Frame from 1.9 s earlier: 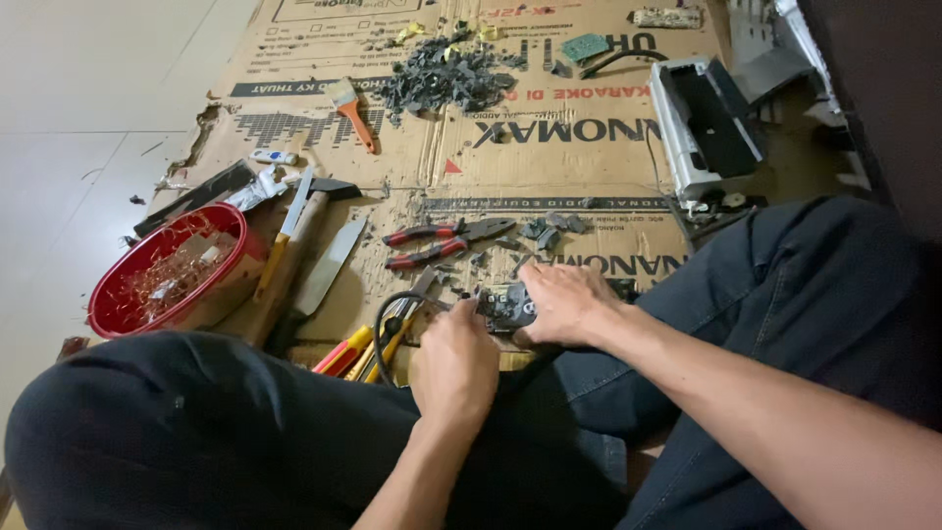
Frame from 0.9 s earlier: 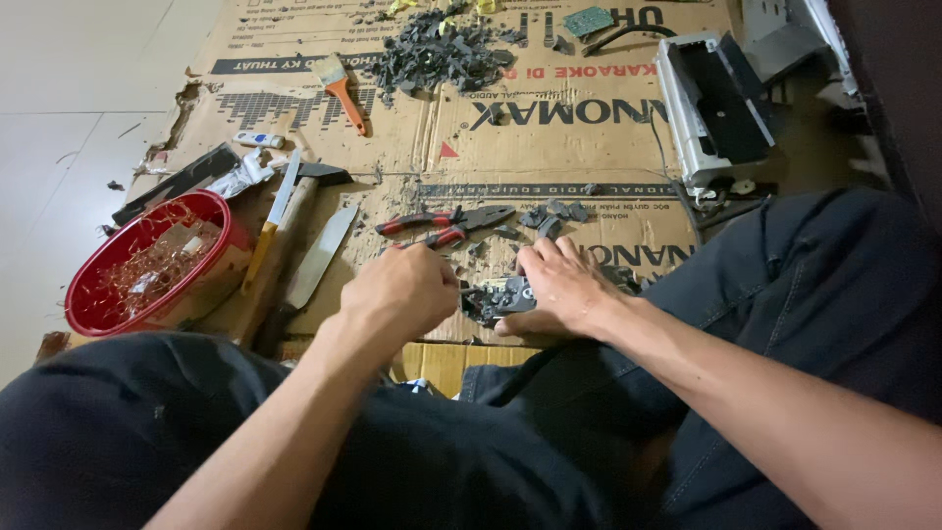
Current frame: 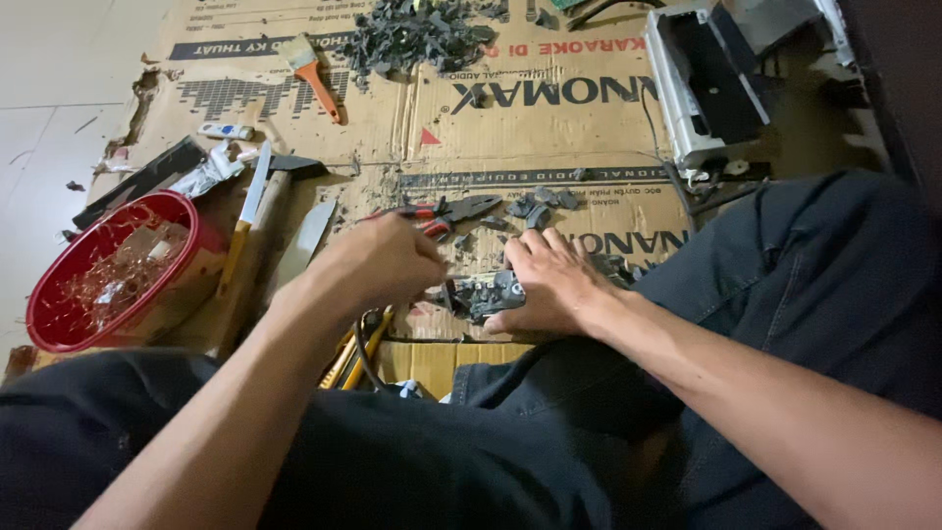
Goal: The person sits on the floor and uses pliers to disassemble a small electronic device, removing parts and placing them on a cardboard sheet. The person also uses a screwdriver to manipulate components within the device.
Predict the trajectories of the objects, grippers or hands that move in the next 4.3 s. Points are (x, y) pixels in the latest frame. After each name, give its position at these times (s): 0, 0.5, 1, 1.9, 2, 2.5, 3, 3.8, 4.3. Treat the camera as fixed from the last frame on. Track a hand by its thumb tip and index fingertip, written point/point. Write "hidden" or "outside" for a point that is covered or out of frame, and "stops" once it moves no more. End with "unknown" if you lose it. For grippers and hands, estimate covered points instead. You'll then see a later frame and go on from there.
black potted electronic module with cable: (495, 296) (501, 293) (502, 291) (510, 288) (508, 288) (503, 294) (510, 288) (517, 300) (511, 304)
left hand: (445, 277)/(446, 281) (456, 276)/(447, 287) (470, 331)/(471, 316) (462, 293)/(461, 299) (467, 312)/(465, 320) (461, 297)/(457, 301) (465, 273)/(465, 286) (466, 318)/(477, 330) (463, 347)/(470, 339)
right hand: (487, 328)/(513, 271) (488, 325)/(512, 271) (492, 317)/(516, 270) (491, 296)/(513, 272) (486, 306)/(515, 271) (477, 322)/(515, 273) (492, 333)/(516, 272) (449, 276)/(463, 277) (473, 257)/(461, 264)

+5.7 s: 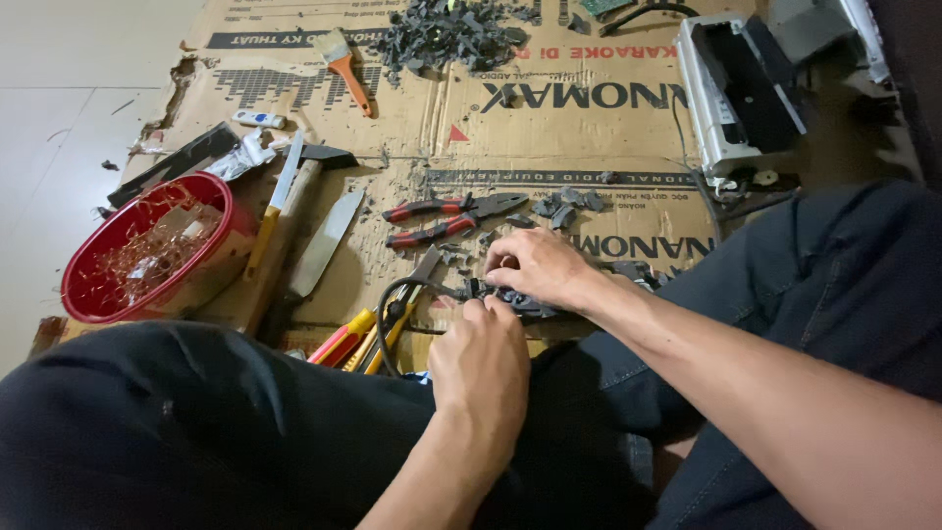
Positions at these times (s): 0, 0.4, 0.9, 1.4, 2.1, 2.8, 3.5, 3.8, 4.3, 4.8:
black potted electronic module with cable: (530, 300) (530, 300) (539, 308) (539, 308) (539, 308) (509, 312) (523, 299) (520, 296) (518, 298) (548, 311)
left hand: (494, 324)/(491, 327) (499, 340)/(485, 300) (502, 349)/(486, 309) (448, 267)/(454, 286) (196, 193)/(188, 201) (475, 290)/(476, 280) (492, 294)/(501, 296) (488, 278)/(473, 283) (489, 285)/(481, 277) (521, 281)/(503, 303)
right hand: (489, 274)/(489, 276) (495, 268)/(488, 274) (507, 275)/(497, 258) (461, 275)/(451, 242) (521, 258)/(515, 251) (524, 280)/(519, 275) (527, 279)/(516, 278) (525, 275)/(516, 277) (527, 269)/(517, 276) (530, 269)/(524, 277)

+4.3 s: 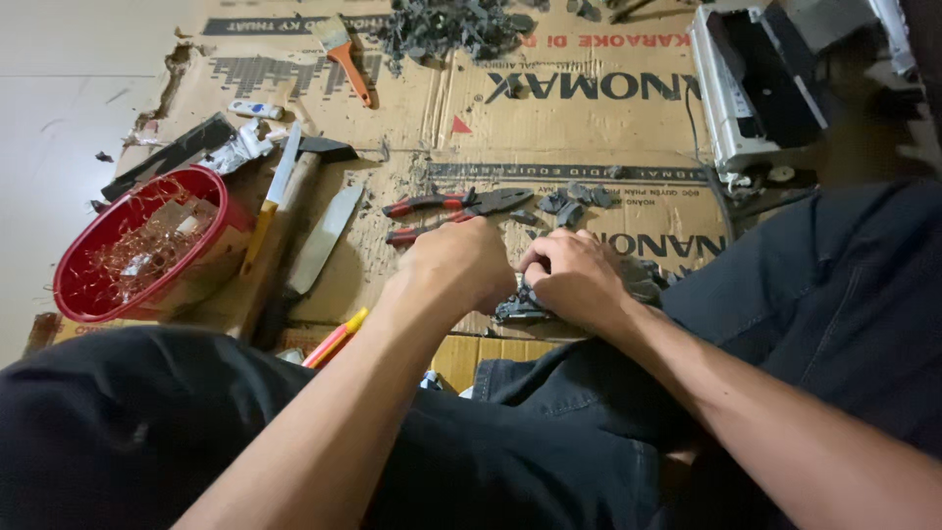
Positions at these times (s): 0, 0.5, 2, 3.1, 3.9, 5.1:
black potted electronic module with cable: (524, 303) (555, 314) (532, 305) (537, 304) (543, 298) (504, 303)
left hand: (493, 285)/(485, 277) (526, 281)/(507, 303) (481, 303)/(470, 288) (501, 323)/(509, 334) (484, 277)/(477, 290) (517, 349)/(513, 330)
right hand: (532, 268)/(522, 274) (535, 267)/(528, 275) (527, 270)/(519, 275) (527, 287)/(518, 288) (530, 249)/(529, 256) (491, 280)/(511, 283)

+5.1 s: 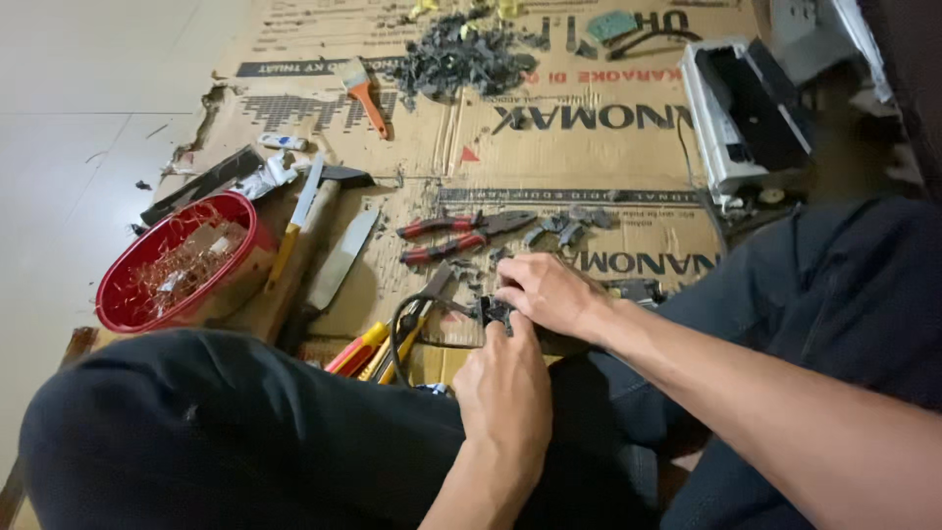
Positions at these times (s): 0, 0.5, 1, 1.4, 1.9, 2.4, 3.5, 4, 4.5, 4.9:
black potted electronic module with cable: (509, 312) (533, 314) (533, 314) (533, 314) (523, 309) (534, 308) (537, 309) (535, 304) (548, 301) (540, 306)
small screwdriver: hidden (473, 289) (461, 278) (472, 289) (484, 303) (497, 317) hidden (521, 312) (541, 295) (520, 310)
left hand: (521, 355)/(517, 338) (507, 305)/(492, 314) (496, 286)/(496, 298) (420, 264)/(414, 278) (315, 228)/(326, 231) (491, 327)/(498, 324) (507, 324)/(521, 332) (516, 327)/(525, 329) (537, 321)/(545, 314) (508, 313)/(519, 313)
right hand: (497, 292)/(516, 295) (517, 259)/(523, 270) (507, 300)/(484, 276) (492, 293)/(497, 260) (529, 291)/(541, 271) (524, 343)/(536, 284) (543, 325)/(542, 287) (540, 326)/(542, 285) (549, 315)/(546, 281) (533, 329)/(540, 282)

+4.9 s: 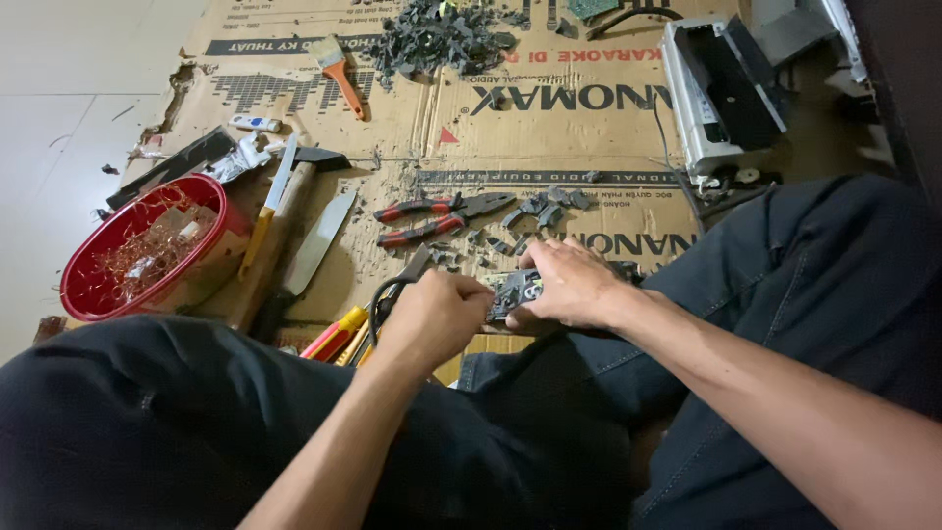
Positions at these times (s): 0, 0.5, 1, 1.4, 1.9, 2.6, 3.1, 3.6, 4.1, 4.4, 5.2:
black potted electronic module with cable: (520, 291) (522, 289) (521, 295) (524, 305) (521, 307) (527, 294) (513, 302) (512, 313) (519, 302) stops
small screwdriver: (497, 296) (488, 298) (479, 299) (472, 301) (473, 297) (455, 278) (444, 266) (465, 300) (480, 302) (482, 301) (488, 298)
left hand: (485, 299)/(497, 299) (496, 312)/(504, 318) (482, 304)/(490, 303) (465, 315)/(471, 307) (463, 311)/(468, 305) (496, 311)/(483, 308) (439, 282)/(443, 277) (453, 312)/(463, 311) (467, 310)/(484, 312) (485, 308)/(494, 311) (477, 303)/(489, 307)
right hand: (512, 314)/(520, 268) (516, 311)/(521, 274) (502, 299)/(524, 281) (502, 290)/(516, 286) (517, 267)/(519, 279) (541, 282)/(526, 275) (507, 284)/(513, 283) (503, 292)/(513, 286) (532, 276)/(534, 276) (509, 295)/(521, 277) (527, 285)/(538, 276)

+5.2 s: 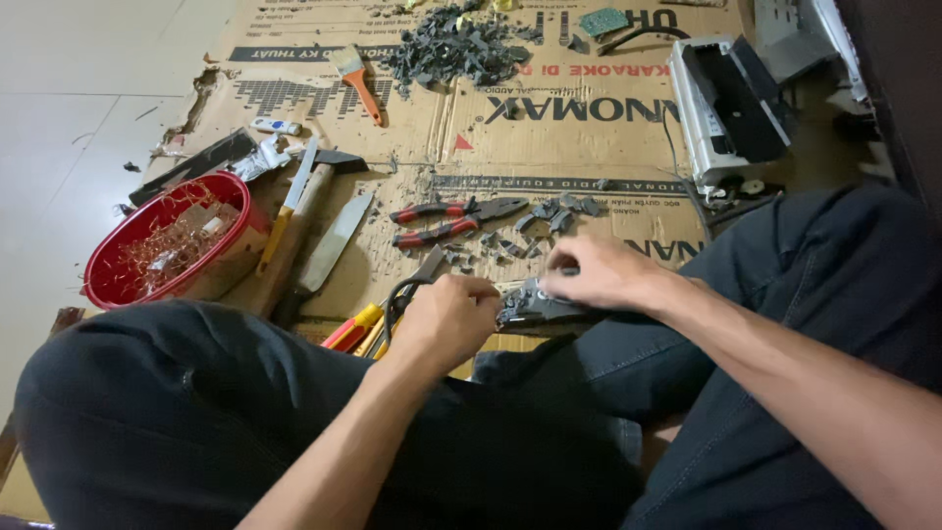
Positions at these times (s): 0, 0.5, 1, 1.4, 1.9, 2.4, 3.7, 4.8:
left hand: (493, 300)/(503, 305) (497, 287)/(507, 295) (511, 293)/(506, 294) (516, 328)/(512, 331) (509, 305)/(518, 323) (501, 319)/(509, 324) (505, 305)/(517, 310) (531, 339)/(522, 328)
right hand: (540, 285)/(550, 278) (566, 310)/(554, 285) (523, 330)/(547, 287) (525, 336)/(552, 278) (532, 316)/(548, 273) (527, 286)/(546, 281) (540, 311)/(552, 275) (541, 313)/(539, 280)

